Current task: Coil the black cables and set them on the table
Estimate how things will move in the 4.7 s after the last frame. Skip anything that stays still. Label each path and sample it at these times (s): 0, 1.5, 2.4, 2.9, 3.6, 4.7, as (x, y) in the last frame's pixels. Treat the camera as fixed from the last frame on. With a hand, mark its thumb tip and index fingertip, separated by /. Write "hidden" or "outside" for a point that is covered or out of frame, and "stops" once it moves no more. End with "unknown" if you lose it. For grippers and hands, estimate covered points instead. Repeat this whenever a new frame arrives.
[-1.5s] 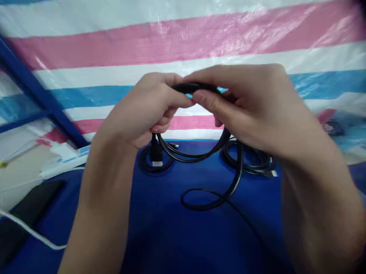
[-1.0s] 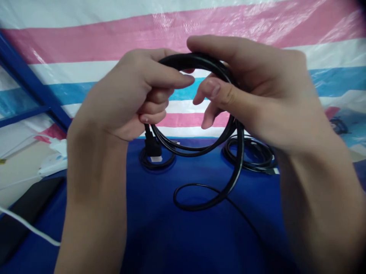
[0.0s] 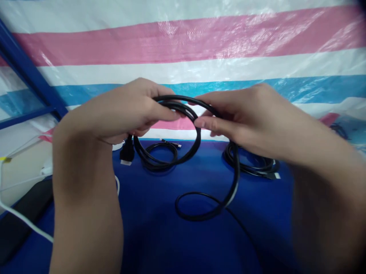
thick black HDMI cable: (177, 137) (198, 110) (178, 91) (172, 61) (215, 81) (212, 68)
left hand: (183, 118)/(178, 121) (196, 72)/(193, 70) (155, 51)/(144, 49) (140, 47)/(124, 66) (194, 61)/(203, 47) (168, 10)/(162, 32)
right hand: (198, 119)/(194, 120) (212, 73)/(205, 65) (227, 50)/(204, 26) (179, 83)/(194, 45) unknown

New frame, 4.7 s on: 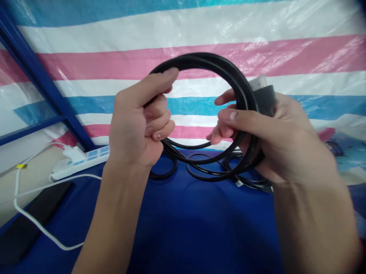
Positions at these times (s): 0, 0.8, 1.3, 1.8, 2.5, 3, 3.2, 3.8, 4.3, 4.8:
thick black HDMI cable: (203, 114) (217, 114) (212, 124) (214, 135) (224, 143) (224, 156) (216, 173) (216, 154) (207, 126) (198, 119)
left hand: (170, 71)/(165, 93) (207, 89)/(169, 114) (208, 106)/(170, 123) (218, 114)/(216, 123) (211, 86)/(202, 118) (208, 112)/(210, 132) (249, 147)/(235, 140) (220, 135)/(221, 130) (200, 111)/(201, 108) (181, 95)/(169, 100)

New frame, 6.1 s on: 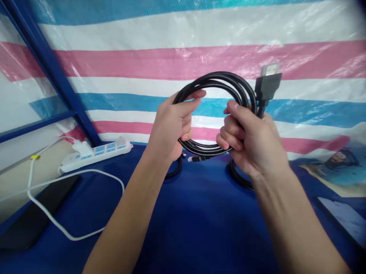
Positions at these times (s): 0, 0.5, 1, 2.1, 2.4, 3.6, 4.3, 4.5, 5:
thick black HDMI cable: (216, 114) (232, 147) (225, 147) (222, 116) (233, 106) (261, 108) (261, 114) (256, 132) (263, 164)
left hand: (201, 99)/(205, 93) (228, 93)/(206, 133) (233, 114)/(213, 132) (222, 85)/(192, 119) (240, 90)/(215, 130) (259, 129)/(249, 138) (258, 139)/(251, 142) (258, 151)/(255, 156) (260, 190)/(253, 187)
right hand: (227, 101)/(230, 115) (235, 130)/(267, 149) (243, 115)/(237, 134) (235, 103)/(240, 112) (243, 102)/(251, 111) (268, 100)/(265, 90) (266, 108)/(268, 104) (258, 120)/(258, 117) (256, 145)/(254, 148)

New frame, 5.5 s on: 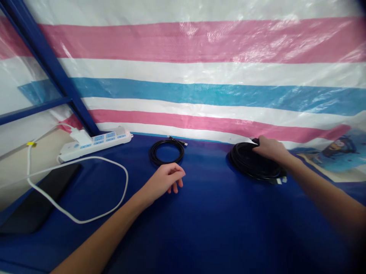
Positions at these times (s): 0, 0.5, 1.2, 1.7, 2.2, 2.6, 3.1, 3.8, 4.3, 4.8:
shorter black HDMI cable: (167, 152) (165, 153) (192, 187) (201, 187) (205, 185) (205, 185) (201, 185) (206, 183) stops
left hand: (185, 173)/(185, 178) (174, 167)/(176, 171) (213, 206)/(211, 204) (217, 195)/(204, 205) (196, 185)/(192, 185) (180, 170)/(186, 165) (176, 160)/(183, 160) (183, 169)/(191, 175) (181, 162)/(182, 166) (192, 177)/(193, 169)
right hand: (251, 146)/(254, 143) (259, 145)/(262, 138) (205, 171)/(203, 166) (220, 164)/(221, 154) (232, 163)/(227, 162) (231, 174)/(226, 172) (223, 182)/(219, 166) (218, 170)/(219, 173) (229, 171)/(215, 168) (215, 172)/(213, 168)

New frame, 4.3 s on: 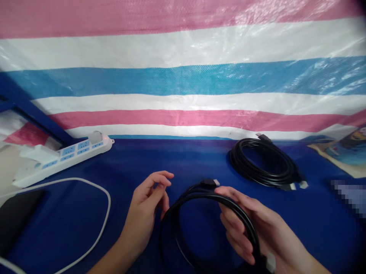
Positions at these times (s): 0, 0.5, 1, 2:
shorter black HDMI cable: (207, 231) (206, 220) (203, 229) (210, 231)
left hand: (168, 184)/(170, 188) (185, 203)/(186, 187) (171, 199)/(176, 187) (184, 205)/(192, 211)
right hand: (235, 195)/(215, 190) (215, 190)/(212, 179) (243, 204)/(226, 203) (235, 207)/(223, 203)

